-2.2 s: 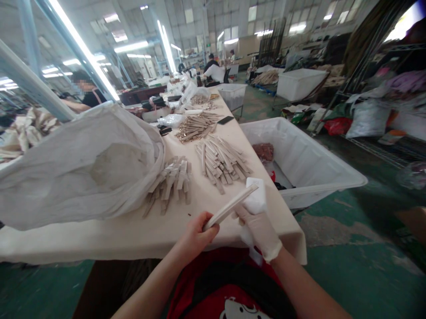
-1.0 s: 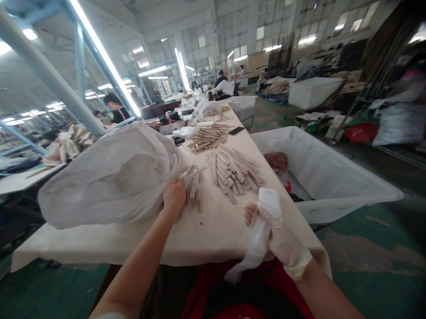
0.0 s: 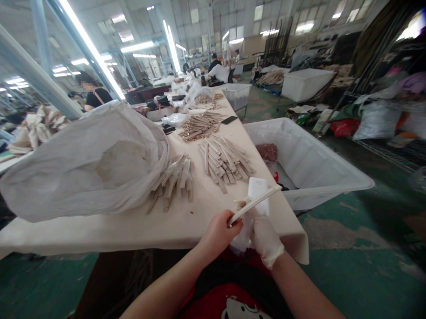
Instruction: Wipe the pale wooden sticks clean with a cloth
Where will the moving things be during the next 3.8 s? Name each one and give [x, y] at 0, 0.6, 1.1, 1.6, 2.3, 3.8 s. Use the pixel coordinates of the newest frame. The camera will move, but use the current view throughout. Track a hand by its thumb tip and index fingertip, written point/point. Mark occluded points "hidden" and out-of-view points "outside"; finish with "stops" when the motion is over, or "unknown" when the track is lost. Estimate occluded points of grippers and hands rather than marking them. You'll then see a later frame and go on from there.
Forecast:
crumpled thin white cloth: [243, 230] [255, 229] [252, 231] [249, 233] [247, 228] [245, 234]
pale wooden stick: [254, 204] [231, 207] [230, 210] [236, 204] [175, 167] hidden
left hand: [240, 225]/[237, 228] [218, 218]/[217, 224] [218, 221]/[215, 219] [218, 218]/[215, 225] [175, 174]/[172, 172] [249, 208]/[248, 205]
right hand: [246, 201]/[238, 204] [255, 195]/[257, 207] unknown

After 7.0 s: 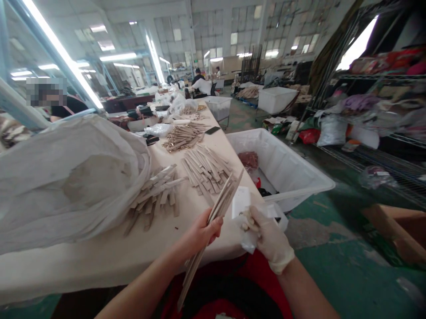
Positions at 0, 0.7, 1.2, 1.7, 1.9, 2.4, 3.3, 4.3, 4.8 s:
crumpled thin white cloth: [250, 230] [255, 226] [246, 225] [226, 231] [218, 233] [225, 236] [237, 230] [234, 229] [232, 241]
bundle of pale wooden sticks: [210, 225] [199, 244] [203, 234] [197, 235] [195, 239] [168, 232] [197, 235] [197, 235] [170, 218]
pale stick in clear film: hidden [229, 221] [236, 209] [228, 206] [216, 208] [187, 204] stops
left hand: [223, 219]/[220, 225] [203, 247]/[201, 258] [217, 238]/[212, 237] [207, 237]/[202, 241] [202, 240]/[199, 244] [180, 220]/[178, 224] [204, 240]/[202, 240] [204, 236]/[201, 241] [177, 207]/[176, 211]
right hand: [250, 207]/[249, 217] [255, 200]/[252, 206] [226, 220]/[226, 222] unknown

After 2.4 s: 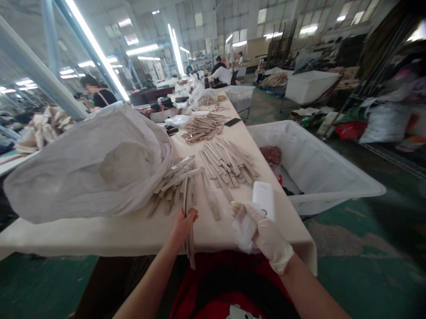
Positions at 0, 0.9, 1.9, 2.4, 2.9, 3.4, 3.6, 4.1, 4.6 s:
crumpled thin white cloth: [246, 230] [260, 226] [258, 225] [254, 236] [251, 236] [255, 225] [258, 227] [272, 223] [246, 232]
bundle of pale wooden sticks: [188, 218] [217, 225] [217, 225] [190, 205] [228, 222] [215, 232] [220, 227] [216, 231] [219, 220]
left hand: [200, 208]/[197, 212] [226, 231]/[222, 231] [225, 228]/[221, 231] [198, 196]/[196, 199] [236, 231]/[234, 231] [226, 235]/[224, 239] [228, 232]/[227, 234] [229, 231]/[230, 231] [226, 223]/[223, 230]
right hand: [245, 206]/[237, 203] [259, 200]/[256, 205] [256, 204]/[245, 207] [254, 209]/[247, 202] [242, 221]/[238, 218] [255, 202]/[257, 210] [254, 203]/[255, 209] [255, 208]/[253, 210] [241, 214]/[234, 218]

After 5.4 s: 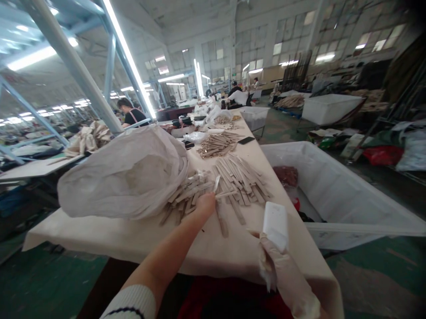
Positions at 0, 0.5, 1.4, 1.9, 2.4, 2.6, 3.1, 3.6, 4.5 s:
crumpled thin white cloth: [268, 266] [275, 231] [265, 238] [276, 242] [281, 235] [263, 257] [264, 253] [262, 248] hidden
bundle of pale wooden sticks: [210, 200] [220, 229] [246, 228] [234, 232] [245, 234] [249, 234] [241, 241] [207, 210] [244, 239]
left hand: [216, 199]/[213, 200] [233, 235]/[234, 232] [250, 236]/[247, 238] [242, 234]/[240, 236] [240, 243]/[238, 240] [242, 244]/[240, 239] [236, 250]/[230, 254] [213, 215]/[214, 221] [235, 245]/[233, 248]
right hand: [259, 236]/[250, 233] [278, 208]/[265, 207] [266, 219]/[258, 218] [276, 220]/[274, 227] [262, 227]/[264, 234] [257, 231]/[255, 235] [262, 227]/[254, 228] [265, 224]/[255, 218] unknown

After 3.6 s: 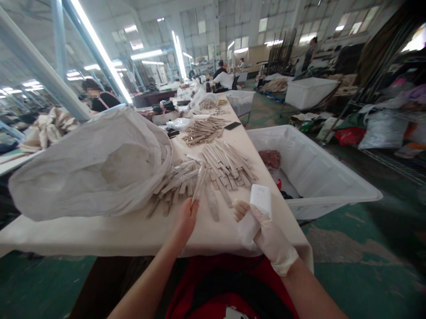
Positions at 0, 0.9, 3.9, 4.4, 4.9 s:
crumpled thin white cloth: [248, 229] hidden hidden [243, 216] [272, 272]
bundle of pale wooden sticks: [194, 198] [231, 222] hidden hidden hidden
bunch of translucent plastic sleeves: hidden hidden [101, 145] [163, 165] [234, 192]
left hand: [200, 202]/[202, 208] [222, 229]/[221, 231] [109, 155]/[109, 156] [167, 153]/[159, 163] [231, 182]/[224, 187]

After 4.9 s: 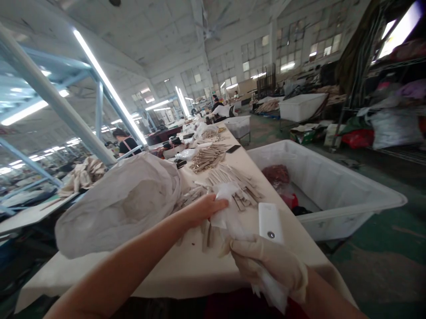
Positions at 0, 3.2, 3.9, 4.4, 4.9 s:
crumpled thin white cloth: [265, 282] [242, 233] [289, 229] [289, 254] hidden
bunch of translucent plastic sleeves: hidden [148, 191] [259, 241] [279, 205] [274, 223]
left hand: [229, 203]/[225, 209] [148, 192]/[149, 197] [271, 254]/[263, 261] [295, 203]/[289, 213] [271, 172]/[275, 179]
right hand: [231, 241]/[236, 257] [250, 222]/[256, 226] [277, 218]/[267, 225] [280, 229]/[274, 245] [300, 260]/[266, 276]

